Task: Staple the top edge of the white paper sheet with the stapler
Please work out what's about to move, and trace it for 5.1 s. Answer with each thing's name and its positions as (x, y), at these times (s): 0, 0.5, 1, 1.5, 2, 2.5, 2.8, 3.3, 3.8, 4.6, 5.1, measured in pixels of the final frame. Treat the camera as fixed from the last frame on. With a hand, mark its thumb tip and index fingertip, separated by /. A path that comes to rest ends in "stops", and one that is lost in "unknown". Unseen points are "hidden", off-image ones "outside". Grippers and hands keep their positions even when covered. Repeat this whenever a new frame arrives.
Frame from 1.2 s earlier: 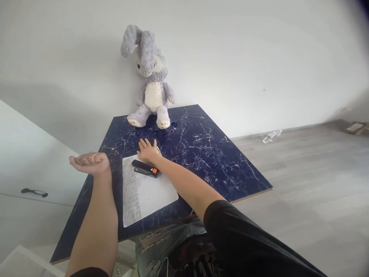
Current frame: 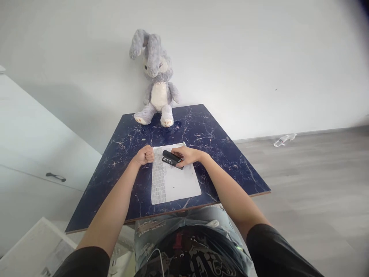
black and orange stapler: (172, 159) (173, 154) (175, 149) (175, 147) (172, 147) (174, 151) (174, 152) (174, 153) (174, 149) stops
left hand: (154, 148)/(144, 153) (161, 152)/(148, 157) (157, 144)/(150, 153) (163, 153)/(162, 151) (160, 149)/(162, 148) (162, 151)/(162, 150) (162, 152)/(163, 150) (162, 151)/(163, 150) (160, 153)/(156, 155) (166, 174)/(166, 172) (166, 172)/(168, 171)
right hand: (178, 166)/(174, 159) (180, 160)/(175, 154) (179, 156)/(182, 153) (180, 153)/(182, 152) (178, 154)/(179, 152) stops

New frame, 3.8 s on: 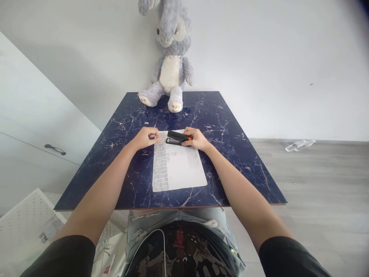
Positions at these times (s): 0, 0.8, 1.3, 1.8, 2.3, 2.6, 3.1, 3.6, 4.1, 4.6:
black and orange stapler: (179, 138) (178, 138) (178, 138) (178, 139) (177, 138) (175, 137) (176, 137) (176, 137) (171, 133) (176, 137)
left hand: (162, 140)/(158, 141) (167, 164)/(166, 162) (167, 163)/(169, 162) (167, 152)/(167, 152) (131, 118)/(132, 122) (155, 128)/(160, 130) (154, 122)/(163, 128) (153, 121)/(158, 122) (162, 126)/(165, 124) (151, 121)/(152, 120)
right hand: (182, 144)/(184, 142) (181, 144)/(182, 141) (181, 144)/(182, 141) (180, 143)/(181, 141) (179, 142)/(178, 138) (183, 136)/(177, 134) (187, 136)/(177, 130) (178, 138)/(173, 133) (178, 137)/(168, 135) (176, 140)/(176, 135)

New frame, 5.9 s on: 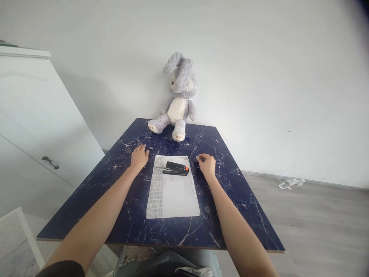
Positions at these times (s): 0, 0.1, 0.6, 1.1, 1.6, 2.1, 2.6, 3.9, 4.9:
black and orange stapler: (176, 168) (176, 168) (174, 169) (180, 162) (180, 162) (180, 164) (180, 163) (180, 164) (185, 164)
small silver strip of staples: (151, 148) (151, 148) (152, 153) (162, 157) (163, 158) (163, 161) (163, 162) (163, 162) hidden
left hand: (147, 149)/(148, 144) (148, 152)/(150, 146) (153, 151)/(154, 152) (167, 156)/(169, 155) (168, 159)/(171, 156) (169, 165)/(170, 163) (169, 164)/(169, 164) (168, 165)/(169, 165) (168, 168)/(170, 167)
right hand: (198, 157)/(196, 156) (199, 159)/(199, 158) (175, 175)/(172, 163) (182, 165)/(181, 157) (182, 166)/(181, 158) (181, 167)/(180, 160) (181, 167)/(180, 160) (181, 168)/(180, 160) (185, 167)/(186, 159)

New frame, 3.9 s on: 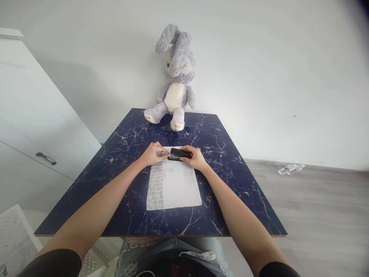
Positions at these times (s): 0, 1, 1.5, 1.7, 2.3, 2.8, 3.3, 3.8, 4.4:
black and orange stapler: (180, 155) (186, 154) (183, 155) (183, 156) (182, 157) (181, 157) (181, 157) (180, 158) (197, 143)
left hand: (167, 156)/(168, 156) (167, 159)/(169, 158) (167, 159)/(167, 157) (167, 159)/(166, 157) (168, 160)/(164, 158) (170, 160)/(166, 158) (170, 160)/(166, 158) (170, 161)/(167, 159) (173, 161)/(179, 157)
right hand: (181, 158)/(180, 150) (185, 158)/(186, 149) (183, 159)/(183, 150) (183, 159)/(183, 150) (183, 160)/(182, 151) (181, 161)/(181, 152) (181, 161)/(180, 152) (180, 163)/(180, 153) (199, 142)/(201, 138)

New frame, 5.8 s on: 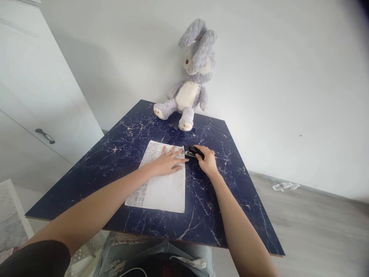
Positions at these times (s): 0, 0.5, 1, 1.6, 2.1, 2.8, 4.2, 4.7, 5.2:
black and orange stapler: (194, 153) (192, 154) (193, 153) (193, 151) (191, 151) (192, 151) (199, 148) (187, 151) (187, 152)
white paper sheet: (159, 178) (158, 178) (169, 182) (178, 177) stops
left hand: (182, 168)/(189, 161) (176, 165)/(186, 161) (184, 170)/(192, 162) (187, 172)/(193, 162) (188, 171)/(195, 162) (188, 171)/(194, 162) (183, 161)/(187, 155) (175, 141)/(178, 141) (180, 150)/(180, 142)
right hand: (198, 155)/(193, 147) (196, 156)/(191, 149) (196, 155)/(191, 147) (195, 148)/(192, 150) (193, 147)/(191, 150) (191, 149)/(189, 148) (202, 144)/(199, 147) (187, 150)/(186, 145) (192, 148)/(185, 145)

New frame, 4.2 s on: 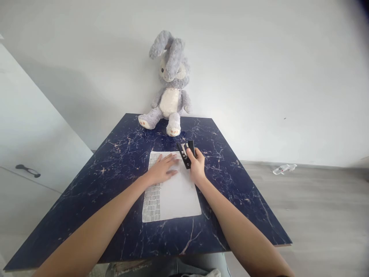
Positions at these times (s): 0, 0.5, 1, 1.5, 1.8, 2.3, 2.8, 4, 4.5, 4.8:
black and orange stapler: (187, 153) (176, 158) (177, 159) (173, 153) (171, 155) (169, 155) (168, 156) (172, 155) (169, 159) (170, 159)
left hand: (175, 169)/(179, 161) (162, 150)/(167, 150) (170, 159)/(169, 151) (164, 153)/(163, 145) (154, 143)/(163, 147) (151, 143)/(160, 145) (157, 147)/(160, 146) (159, 147)/(160, 146) stops
right hand: (190, 149)/(188, 151) (176, 158)/(175, 152) (180, 154)/(174, 153) (182, 149)/(175, 158) (181, 151)/(179, 160) (178, 154)/(175, 159) (172, 164)/(172, 154) (174, 164)/(174, 156) (169, 169)/(174, 161) (170, 168)/(175, 160)

